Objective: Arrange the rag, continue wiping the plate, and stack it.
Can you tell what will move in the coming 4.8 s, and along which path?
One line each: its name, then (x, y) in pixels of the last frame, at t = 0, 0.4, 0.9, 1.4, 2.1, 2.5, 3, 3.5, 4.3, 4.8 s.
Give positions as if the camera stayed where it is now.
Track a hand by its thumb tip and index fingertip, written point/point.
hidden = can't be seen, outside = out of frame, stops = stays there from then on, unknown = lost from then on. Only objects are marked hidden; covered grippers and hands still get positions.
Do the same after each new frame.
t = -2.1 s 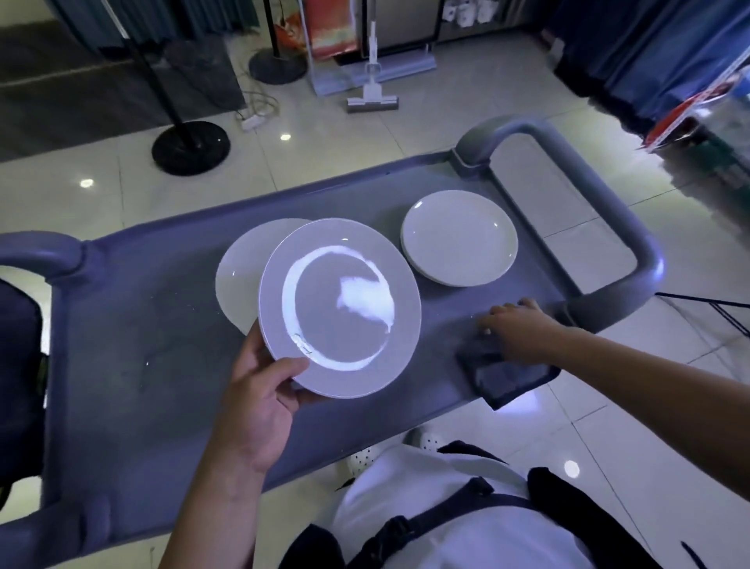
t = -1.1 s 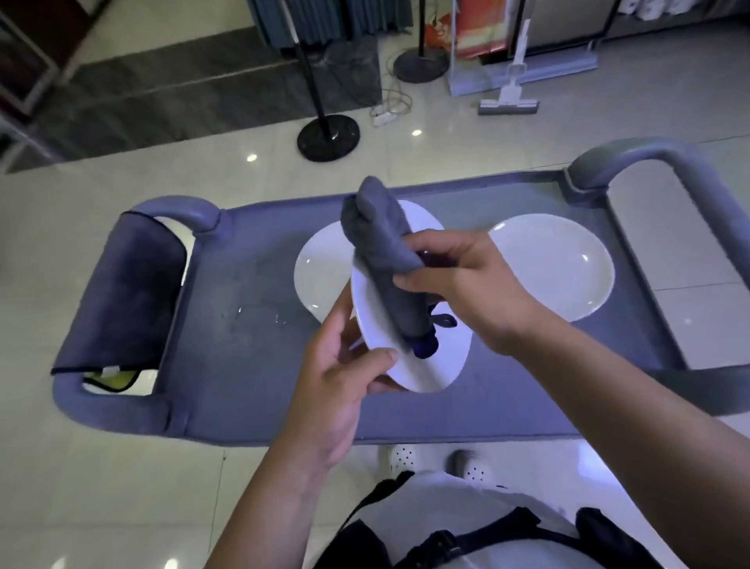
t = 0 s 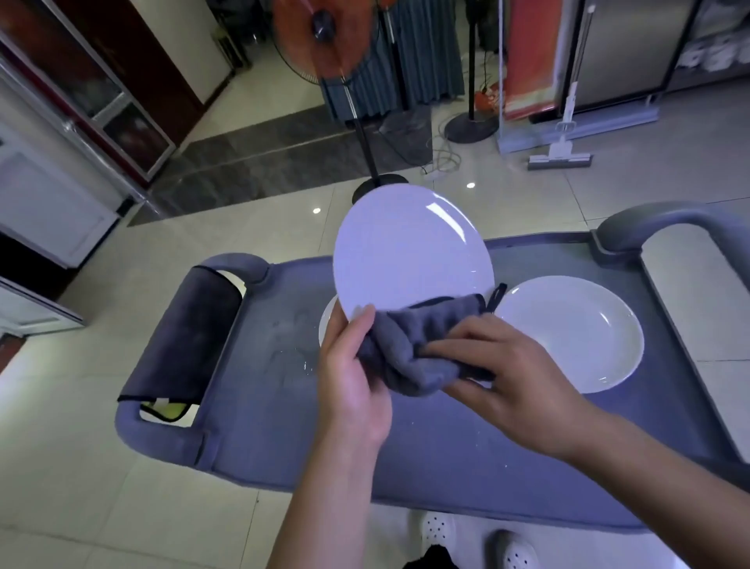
white round plate: (414, 276) (397, 299) (449, 302) (415, 281) (586, 333) (487, 343) (434, 258) (554, 328) (453, 302) (525, 363)
dark gray rag: (424, 343) (616, 348) (423, 196) (494, 358) (504, 293) (547, 209) (533, 397) (621, 205) (519, 375) (541, 388)
left hand: (375, 309)/(377, 290) (376, 370)/(358, 310) (408, 391)/(408, 324) (392, 389)/(379, 318) (550, 431)/(491, 292) (447, 463)/(429, 353) (400, 360)/(397, 302) (515, 415)/(541, 351) (425, 363)/(416, 313) (475, 384)/(495, 363)
right hand: (435, 380)/(420, 353) (625, 301)/(617, 303) (396, 276)/(370, 191) (465, 428)/(445, 366) (424, 381)/(397, 269) (498, 279)/(478, 199) (535, 423)/(503, 392) (565, 258)/(570, 206) (513, 419)/(493, 396) (549, 427)/(519, 400)

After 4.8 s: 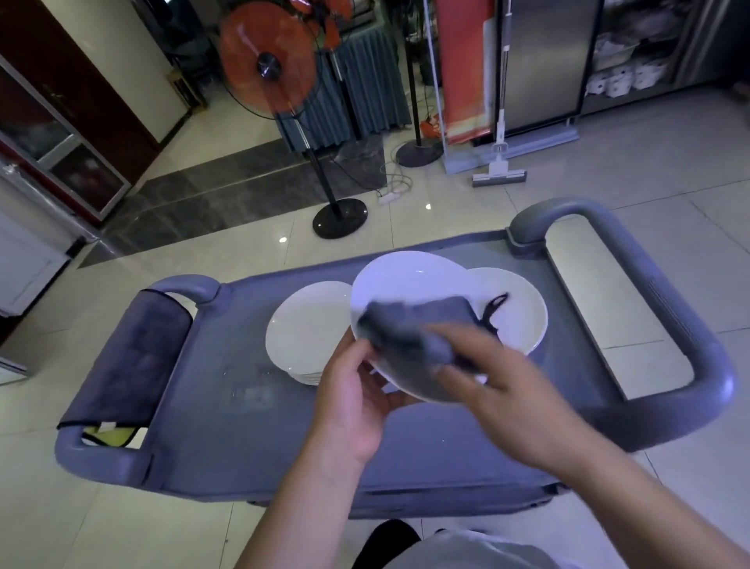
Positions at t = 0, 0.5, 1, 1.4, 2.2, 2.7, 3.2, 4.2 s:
white round plate: (422, 325) (363, 313) (384, 344) (357, 350) (269, 366) (240, 341) (228, 343) (263, 370)
dark gray rag: (422, 336) (386, 337) (462, 343) (436, 385) (307, 324) (199, 330) (232, 388) (265, 344)
left hand: (384, 349)/(396, 328) (349, 329)/(352, 323) (301, 288)/(330, 286) (307, 360)/(328, 312) (263, 416)/(261, 347) (243, 384)/(243, 317) (194, 345)/(253, 333) (240, 387)/(269, 339)
right hand: (431, 367)/(404, 347) (401, 381)/(363, 343) (419, 359)/(437, 355) (411, 387)/(417, 390) (312, 309)/(300, 308) (199, 364)/(190, 351) (232, 443)/(220, 407) (264, 393)/(257, 347)

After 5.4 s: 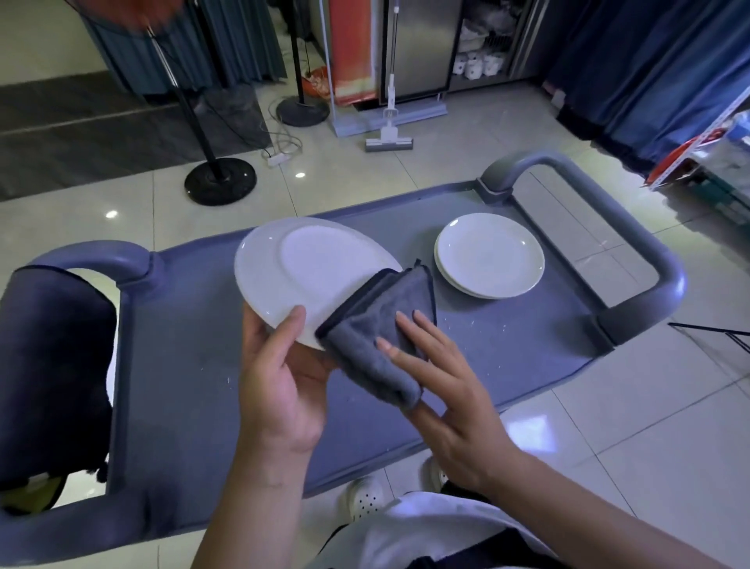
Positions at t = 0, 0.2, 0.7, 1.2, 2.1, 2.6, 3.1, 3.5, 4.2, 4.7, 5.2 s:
white round plate: (326, 285) (365, 273) (470, 303) (433, 291) (519, 268) (523, 275) (534, 317) (543, 282) (598, 268) (600, 271) (566, 274)
dark gray rag: (377, 332) (475, 292) (448, 236) (448, 257) (567, 240) (547, 279) (583, 354) (572, 344) (643, 226) (604, 274) (579, 326)
left hand: (305, 307)/(287, 264) (332, 293)/(315, 249) (409, 307)/(419, 260) (390, 297)/(385, 262) (513, 276)/(480, 244) (545, 280)/(510, 248) (540, 272)/(548, 267) (545, 318)/(503, 261) (588, 324)/(562, 253) (592, 323)/(580, 246) (561, 308)/(534, 261)
right hand: (394, 391)/(380, 341) (481, 295)/(474, 293) (478, 274)/(445, 264) (470, 288)/(462, 296) (583, 274)/(581, 278) (579, 323)/(555, 272) (582, 332)/(572, 313) (580, 318)/(562, 299) (642, 216)/(635, 230) (614, 283)/(591, 283) (610, 350)/(583, 353)

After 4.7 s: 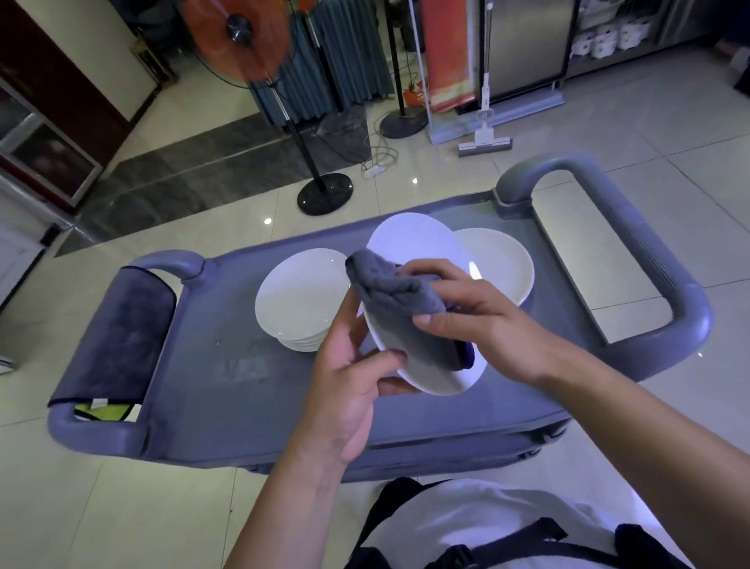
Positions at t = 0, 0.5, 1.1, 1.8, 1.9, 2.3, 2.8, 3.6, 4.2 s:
white round plate: (424, 304) (394, 303) (354, 322) (308, 321) (298, 315) (386, 302) (367, 301) (305, 322) (278, 302)
dark gray rag: (408, 307) (408, 359) (437, 359) (349, 339) (336, 333) (400, 380) (384, 401) (273, 261) (371, 256)
left hand: (407, 357)/(397, 276) (376, 337)/(359, 288) (336, 347)/(315, 299) (281, 327)/(272, 294) (271, 307)/(267, 283) (264, 273)/(291, 271) (321, 324)/(336, 287) (287, 332)/(299, 299) (247, 330)/(263, 291)
right hand: (417, 318)/(393, 315) (435, 389)/(406, 387) (442, 369)/(446, 378) (364, 376)/(331, 342) (355, 368)/(323, 335) (414, 336)/(420, 321) (409, 348)/(413, 336) (261, 297)/(260, 265) (371, 289)/(368, 269)

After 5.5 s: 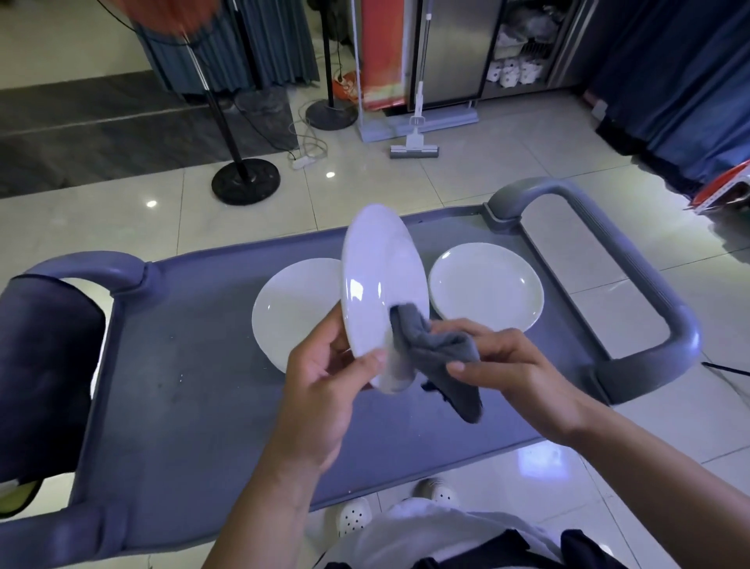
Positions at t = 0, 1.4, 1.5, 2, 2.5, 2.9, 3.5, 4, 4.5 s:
white round plate: (386, 298) (365, 308) (381, 295) (436, 341) (418, 324) (412, 324) (356, 321) (373, 344) (473, 356)
dark gray rag: (439, 358) (402, 316) (417, 299) (497, 398) (536, 331) (400, 319) (475, 383) (505, 423) (505, 423)
left hand: (384, 351)/(391, 304) (375, 314)/(374, 277) (391, 290)/(386, 257) (391, 351)/(381, 290) (387, 382)/(377, 284) (385, 376)/(386, 286) (323, 352)/(312, 290) (333, 370)/(338, 325) (421, 365)/(437, 337)
right hand: (452, 370)/(436, 375) (442, 367)/(412, 308) (450, 358)/(416, 309) (500, 374)/(489, 350) (561, 305)/(551, 299) (404, 324)/(390, 328) (482, 388)/(467, 391) (460, 439)/(465, 415) (552, 345)/(538, 348)

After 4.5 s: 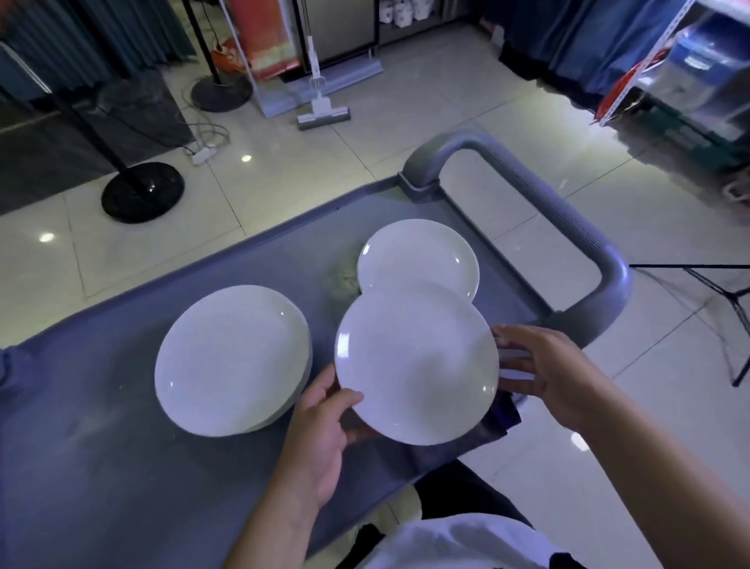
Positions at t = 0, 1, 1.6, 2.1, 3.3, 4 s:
white round plate: (417, 363) (419, 272) stops
dark gray rag: (498, 417) (498, 417) (498, 417) (498, 417) (498, 417) (442, 415)
white round plate: (232, 360) (232, 360) (238, 358) (219, 356) (222, 401) (258, 378)
left hand: (361, 394)/(371, 358) (376, 297)/(358, 260) (194, 406)/(165, 375) (166, 402)/(119, 374) (163, 481)/(168, 421) (229, 450)/(210, 389)
right hand: (493, 331)/(480, 337) (449, 263)/(450, 241) (290, 339)/(290, 321) (304, 355)/(276, 336) (296, 357)/(275, 338) (457, 462)/(433, 431)

